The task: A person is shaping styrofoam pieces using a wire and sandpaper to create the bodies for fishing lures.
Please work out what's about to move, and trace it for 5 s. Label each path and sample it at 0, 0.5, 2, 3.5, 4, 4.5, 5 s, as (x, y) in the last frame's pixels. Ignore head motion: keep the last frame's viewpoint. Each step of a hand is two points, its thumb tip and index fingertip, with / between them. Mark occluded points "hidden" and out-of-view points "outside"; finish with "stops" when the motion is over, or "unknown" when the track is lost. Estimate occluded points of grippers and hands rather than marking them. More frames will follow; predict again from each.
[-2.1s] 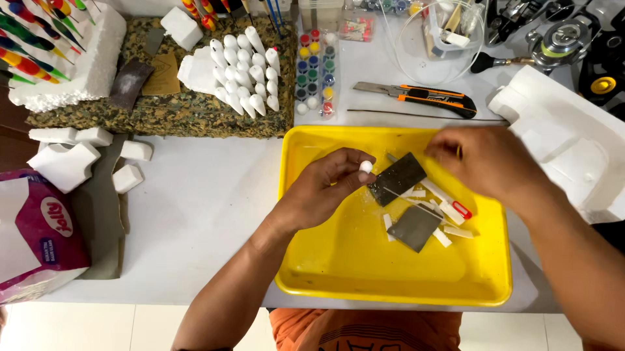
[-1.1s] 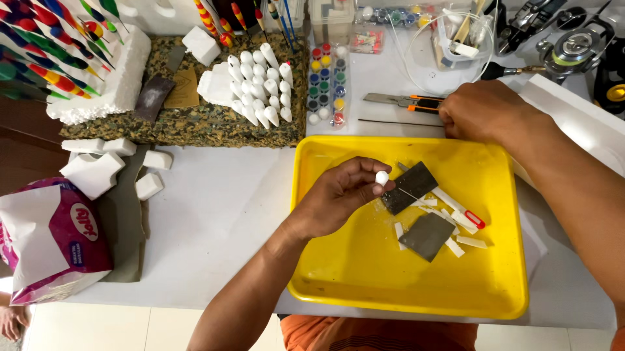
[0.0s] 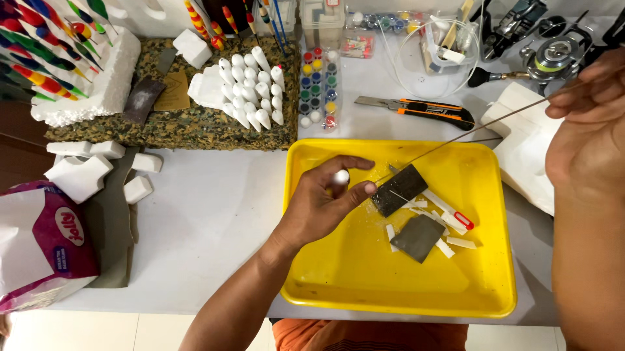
white teardrop foam lure body: (341, 178) (327, 181) (333, 185) (328, 183) (324, 182) (331, 188) (346, 174)
long thin dark wire: (498, 120) (470, 133) (478, 168) (498, 115) (494, 148) stops
left hand: (371, 185)/(369, 162) (359, 176)/(359, 174) (367, 187)/(361, 170) (362, 181)/(358, 178) (363, 181)/(361, 178) (367, 186)/(363, 180) (354, 183)/(354, 172)
right hand: outside/(588, 74) (574, 104)/(561, 105) (429, 166)/(424, 177) (436, 181)/(419, 184) (398, 195)/(396, 168) (402, 178)/(403, 170) (429, 175)/(425, 168)

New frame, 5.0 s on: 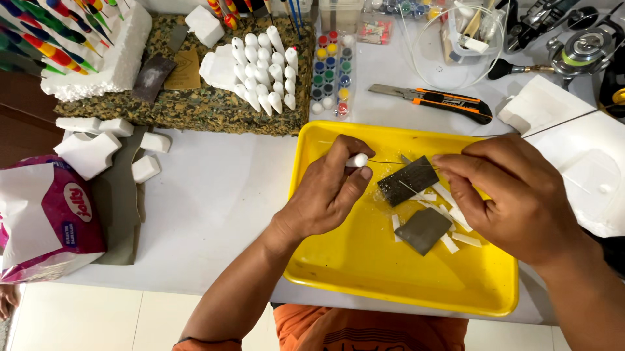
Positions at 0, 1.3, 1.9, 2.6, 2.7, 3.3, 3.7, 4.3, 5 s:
white teardrop foam lure body: (357, 161) (375, 170) (377, 173) (349, 183) (349, 184) (340, 174) (345, 174) (357, 169) (361, 173)
short thin wire piece: (395, 163) (406, 169) (410, 172) (407, 175) (406, 176) (384, 185) (396, 172) (403, 176) (396, 177)
left hand: (365, 170)/(365, 159) (382, 182)/(392, 157) (383, 183)/(393, 160) (373, 176)/(379, 168) (367, 176)/(372, 173) (351, 175)/(353, 171) (358, 167)/(360, 164) (369, 176)/(369, 172) (371, 177)/(373, 174)
right hand: (444, 165)/(441, 158) (436, 166)/(431, 161) (436, 167)/(437, 159) (451, 166)/(447, 163) (446, 168)/(440, 165) (409, 197)/(414, 195) (432, 167)/(433, 165) (441, 172)/(441, 169) (423, 177)/(427, 173)

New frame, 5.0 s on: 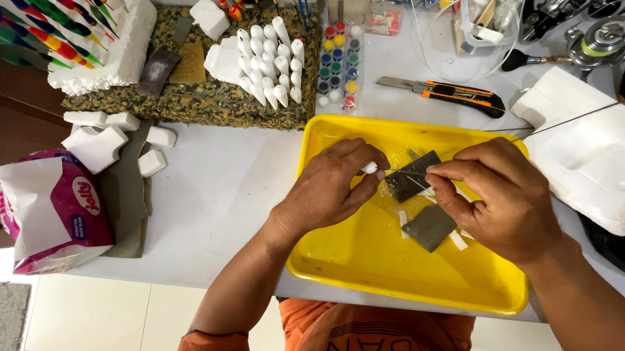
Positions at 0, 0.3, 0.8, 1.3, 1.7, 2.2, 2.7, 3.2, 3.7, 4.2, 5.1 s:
white teardrop foam lure body: (369, 168) (370, 168) (375, 173) (373, 172) (375, 177) (376, 172) (389, 167) (390, 168) (394, 173) (385, 157) (351, 114)
short thin wire piece: (405, 173) (406, 173) (406, 175) (405, 174) (398, 177) (397, 173) (415, 162) (418, 166) (414, 170) (413, 156) (361, 100)
left hand: (379, 173)/(381, 169) (382, 171)/(382, 164) (388, 178)/(391, 164) (388, 180)/(393, 159) (391, 184)/(395, 164) (393, 188)/(396, 153) (384, 176)/(385, 157) (385, 177)/(388, 160) (387, 182)/(391, 163) (380, 166)/(381, 149) (344, 132)/(343, 113)
right hand: (433, 173)/(438, 168) (432, 175)/(436, 174) (433, 173)/(439, 172) (428, 173)/(436, 169) (411, 175)/(418, 171) (405, 175)/(411, 169) (425, 162)/(429, 158) (433, 161)/(431, 165) (419, 168)/(419, 168) (428, 159)/(428, 158) (370, 91)/(367, 89)

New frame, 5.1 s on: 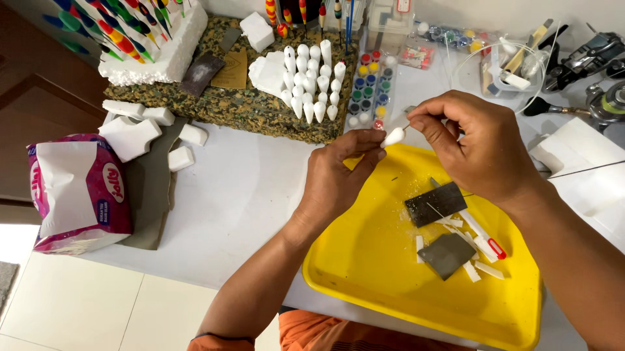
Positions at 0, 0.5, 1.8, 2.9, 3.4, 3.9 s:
white teardrop foam lure body: (394, 137) (393, 136) (388, 119) (343, 49) (343, 52) (344, 55)
short thin wire piece: (406, 127) (407, 119) (395, 102) hidden hidden hidden
left hand: (383, 153)/(384, 135) (385, 153)/(384, 133) (375, 146)/(366, 117) (394, 179)/(384, 176) stops
right hand: (417, 120)/(413, 117) (418, 123)/(417, 106) (381, 137)/(384, 137) (343, 64)/(344, 61) (345, 65)/(345, 64) (346, 68)/(346, 66)

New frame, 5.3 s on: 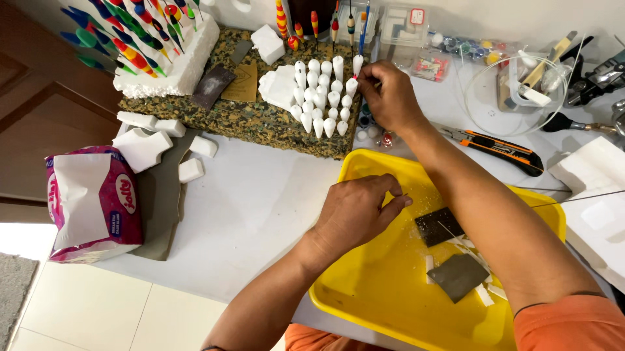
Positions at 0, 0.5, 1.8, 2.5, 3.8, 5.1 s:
left hand: (407, 200)/(393, 194) (406, 200)/(392, 193) (401, 199)/(396, 196) (402, 199)/(395, 196) (433, 221)/(453, 202) (424, 247)/(424, 233)
right hand: (359, 79)/(360, 81) (359, 84)/(359, 82) (353, 90)/(357, 82) (356, 90)/(356, 85) (569, 254)/(569, 240) (505, 261)/(513, 255)

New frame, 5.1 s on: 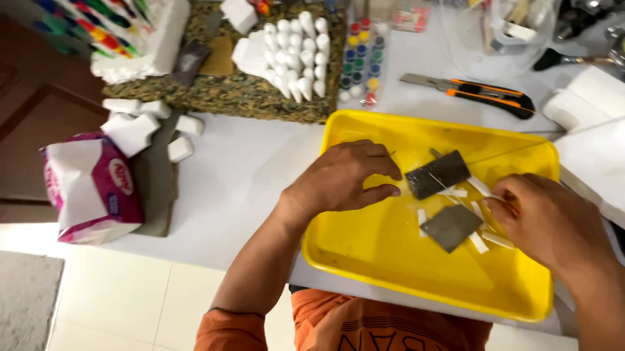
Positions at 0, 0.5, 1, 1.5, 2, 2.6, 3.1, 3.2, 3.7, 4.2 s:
small white foam block: (180, 149) (180, 149) (184, 142) hidden hidden hidden hidden hidden (362, 187) (383, 185)
small white foam block: (155, 109) (155, 109) (155, 109) (156, 108) (156, 106) (163, 112) (169, 111) (168, 111) (405, 189) (415, 191)
small white foam block: (189, 125) (189, 125) (189, 125) (189, 125) (189, 125) (189, 125) (198, 127) (207, 122) (229, 120) (229, 120)
left hand: (394, 188)/(396, 176) (124, 135)/(117, 117) (184, 156)/(185, 129) (160, 104)/(148, 97) (180, 114)/(146, 107) (188, 118)/(162, 106) (187, 128)/(176, 109) (185, 126)/(173, 109) (397, 205)/(398, 157) (414, 218)/(430, 171)
right hand: (488, 205)/(497, 199) (499, 200)/(502, 196) (525, 190)/(534, 179) (530, 189)/(541, 182) (536, 189)/(547, 183) (530, 188)/(538, 180) (530, 186)/(538, 179) (529, 184)/(538, 179) (506, 194)/(511, 189) (427, 201)/(441, 175)

